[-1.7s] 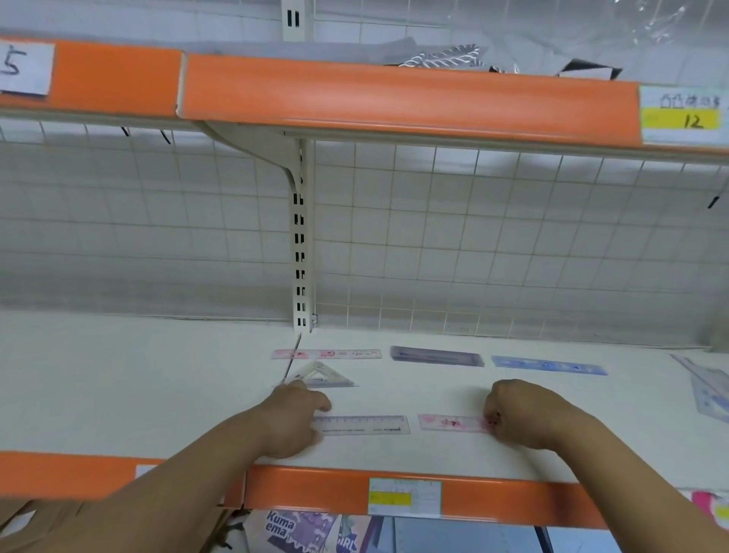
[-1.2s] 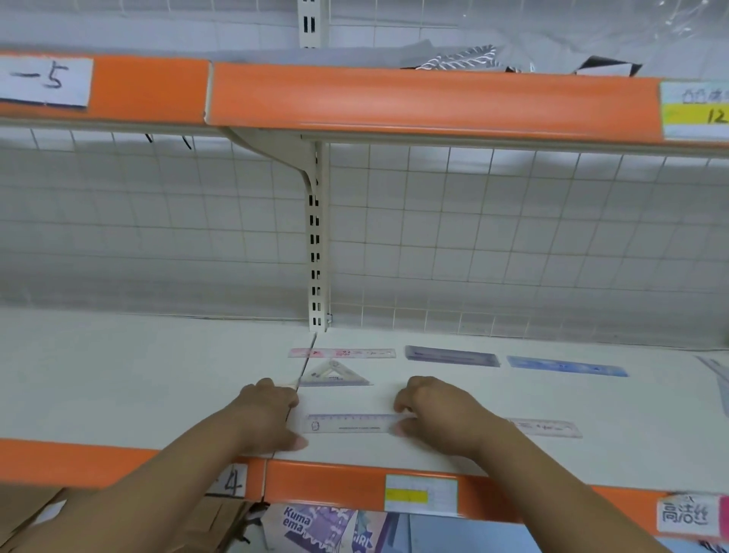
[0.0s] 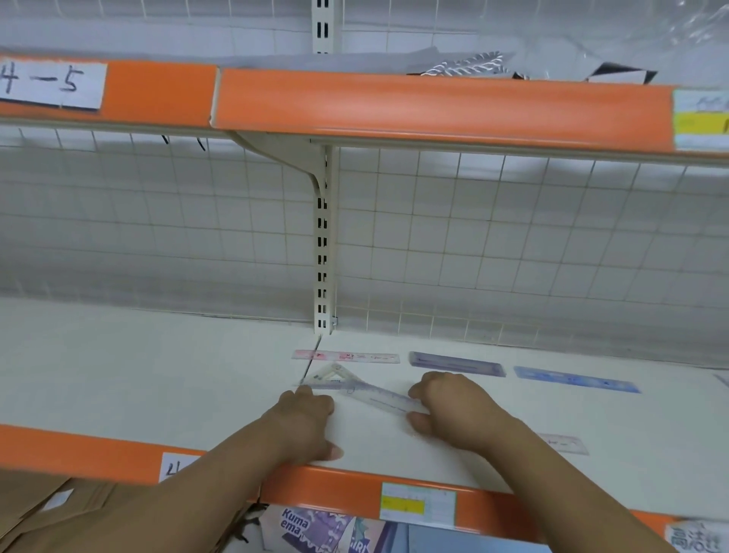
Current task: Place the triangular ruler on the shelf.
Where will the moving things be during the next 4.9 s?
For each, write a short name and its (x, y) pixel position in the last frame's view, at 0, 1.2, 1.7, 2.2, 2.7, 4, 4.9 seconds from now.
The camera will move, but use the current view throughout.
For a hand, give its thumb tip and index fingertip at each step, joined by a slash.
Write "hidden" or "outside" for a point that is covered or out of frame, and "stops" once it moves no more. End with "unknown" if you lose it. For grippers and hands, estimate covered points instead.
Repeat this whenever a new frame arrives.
clear purple-tinted straight ruler: (393, 400) (448, 349) (444, 357) (443, 361) (454, 362) stops
pink patterned straight ruler: (555, 442) (555, 442) (555, 442) (555, 442) (555, 442) (479, 401) (345, 345)
left hand: (346, 447)/(335, 403) (391, 448)/(373, 402) (390, 448)/(371, 403) (390, 448)/(370, 405) (393, 451)/(375, 402) (397, 456)/(380, 401) (339, 454)/(320, 407)
right hand: (410, 407)/(423, 404) (444, 353)/(452, 343) (451, 354)/(454, 344) (451, 360)/(450, 353) (469, 367)/(468, 367) (493, 404)/(473, 395) (353, 351)/(352, 337)

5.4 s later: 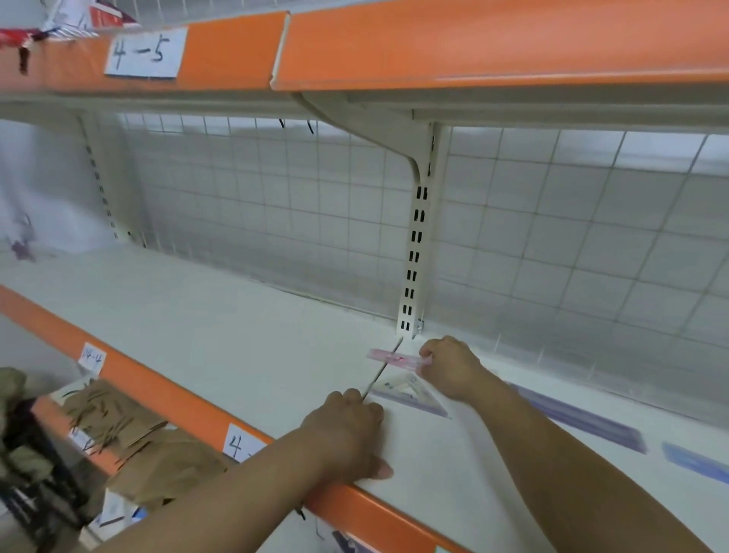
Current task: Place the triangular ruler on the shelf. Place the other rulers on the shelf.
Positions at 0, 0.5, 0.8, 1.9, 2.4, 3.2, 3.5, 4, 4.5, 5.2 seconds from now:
pink patterned straight ruler: (408, 361) (409, 359) (413, 360) (429, 364) stops
left hand: (391, 468)/(380, 414) (390, 466)/(378, 415) (392, 469)/(379, 414) (463, 469)/(449, 460) outside unknown
right hand: (422, 364)/(422, 358) (434, 363)/(426, 362) (438, 357)/(432, 360) (513, 479)/(535, 507) outside unknown

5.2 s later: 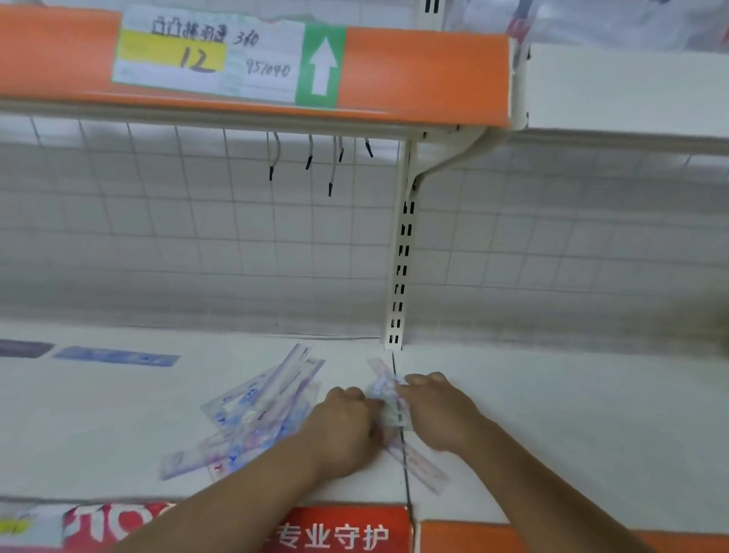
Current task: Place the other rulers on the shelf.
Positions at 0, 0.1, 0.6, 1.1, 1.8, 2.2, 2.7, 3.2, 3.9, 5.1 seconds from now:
green patterned triangular ruler: (387, 415) (387, 415) (392, 417) (390, 420) (390, 413) (385, 412) (362, 401) (283, 416) outside outside
blue patterned triangular ruler: (385, 391) (385, 391) (405, 399) (405, 387) (431, 377) (432, 370) (407, 404) (328, 415) outside outside
left hand: (381, 423)/(374, 418) (389, 427)/(373, 425) (385, 427)/(374, 429) (374, 419)/(374, 411) (389, 415)/(385, 371) (369, 425)/(373, 372) (345, 414)/(345, 354) (268, 430)/(277, 377) outside outside
right hand: (416, 401)/(393, 380) (422, 402)/(409, 394) (399, 404)/(406, 397) (425, 388)/(420, 387) (436, 364)/(434, 339) (417, 369)/(440, 393) (392, 416)/(398, 377) (319, 423)/(324, 371) outside outside

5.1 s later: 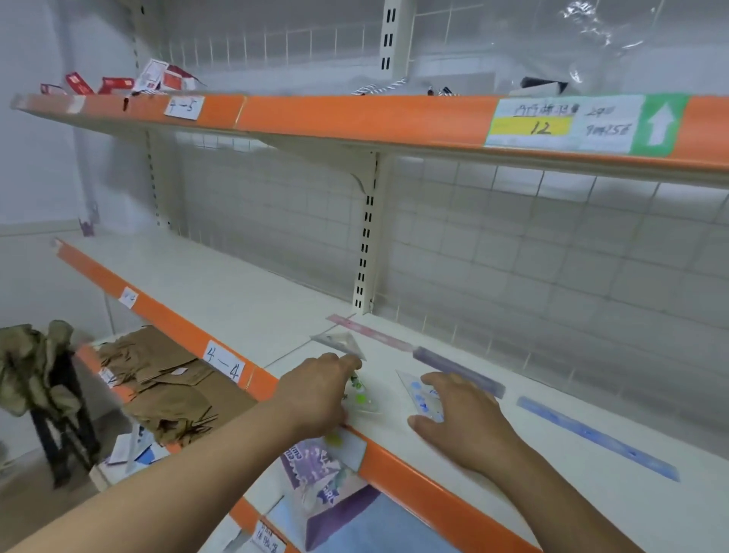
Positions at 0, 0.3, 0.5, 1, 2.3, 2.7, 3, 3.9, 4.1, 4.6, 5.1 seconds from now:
green patterned triangular ruler: (358, 395) (342, 372) (335, 371) (343, 386) (331, 388) (331, 388) (331, 388) (331, 388) (331, 388) (331, 388) (322, 383)
blue patterned triangular ruler: (423, 398) (394, 380) (378, 384) (383, 410) (409, 414) (419, 417) (414, 414) (412, 395) (417, 387) stops
left hand: (340, 403)/(359, 357) (329, 379)/(353, 344) (326, 384)/(350, 347) (331, 404)/(361, 368) (310, 396)/(328, 363) stops
right hand: (407, 410)/(417, 368) (378, 389)/(397, 358) (363, 388)/(384, 360) (371, 416)/(392, 408) (387, 423)/(422, 408) (430, 426)/(419, 409) (409, 385)/(449, 416) (425, 408)/(416, 390) (426, 389)/(424, 387) (430, 391)/(424, 382) (319, 389)/(324, 379)

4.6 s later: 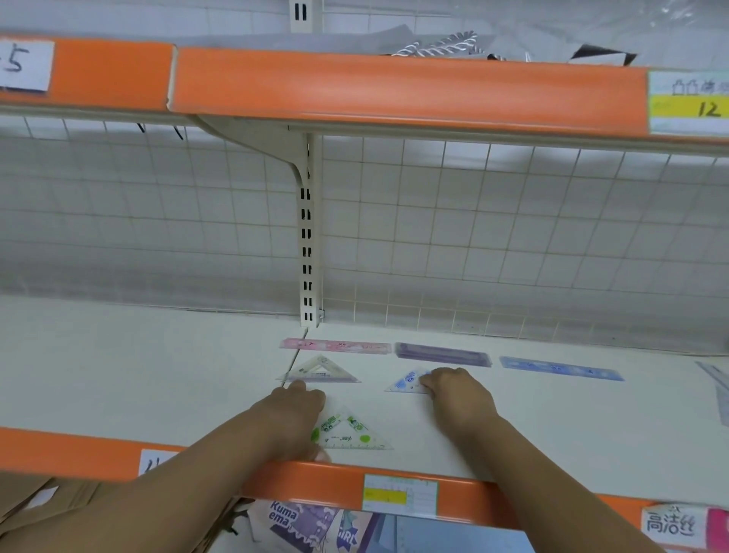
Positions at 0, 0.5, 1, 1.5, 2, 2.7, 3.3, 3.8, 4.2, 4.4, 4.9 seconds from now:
green patterned triangular ruler: (345, 433) (334, 433) (343, 427) (351, 414) (402, 423) (517, 396) stops
left hand: (328, 457)/(322, 405) (326, 453)/(322, 405) (327, 454)/(320, 406) (330, 455)/(323, 406) (356, 462)/(352, 412) (493, 441)/(458, 408) (505, 449)/(470, 419) (507, 449)/(470, 415) (521, 446)/(488, 412) (546, 445)/(515, 415) (628, 461)/(598, 431)
right hand: (439, 388)/(423, 380) (337, 443)/(333, 427) (351, 431)/(351, 417) (366, 425)/(360, 405) (412, 436)/(409, 409) (532, 407)/(526, 387) (528, 401)/(524, 386) (537, 389)/(529, 384) (554, 405)/(547, 390) (575, 412)/(570, 401) (663, 441)/(659, 438)

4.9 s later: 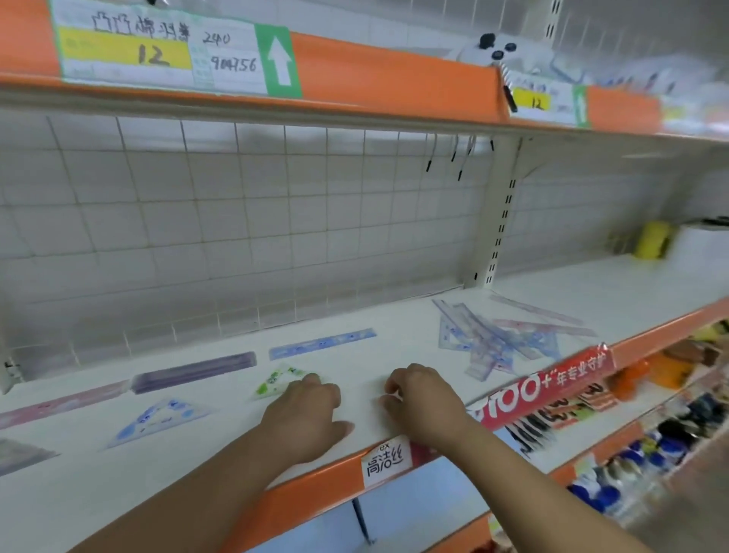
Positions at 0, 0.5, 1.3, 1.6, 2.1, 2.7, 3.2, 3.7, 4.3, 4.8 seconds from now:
blue patterned triangular ruler: (542, 341) (542, 341) (542, 341) (542, 340) (542, 338) (545, 337) (541, 331) (546, 327) (544, 319) (529, 326)
clear straight ruler: hidden hidden hidden hidden (509, 327) (520, 327) (509, 324) (506, 323) (508, 328) (493, 336)
left hand: (357, 418)/(342, 396) (451, 382)/(430, 363) (531, 333)/(501, 337) (533, 347)/(498, 342) (528, 343)/(501, 339) (529, 346)/(507, 341) (508, 339)/(496, 329) (513, 328)/(494, 332) (507, 332)/(491, 324) (485, 341)/(472, 329)
right hand: (384, 386)/(387, 382) (465, 364)/(465, 360) (546, 319)/(537, 315) (547, 352)/(522, 325) (544, 339)/(534, 321) (545, 336)/(540, 322) (544, 322)/(532, 304) (549, 338)/(533, 304) (545, 330)/(529, 292) (531, 342)/(511, 300)

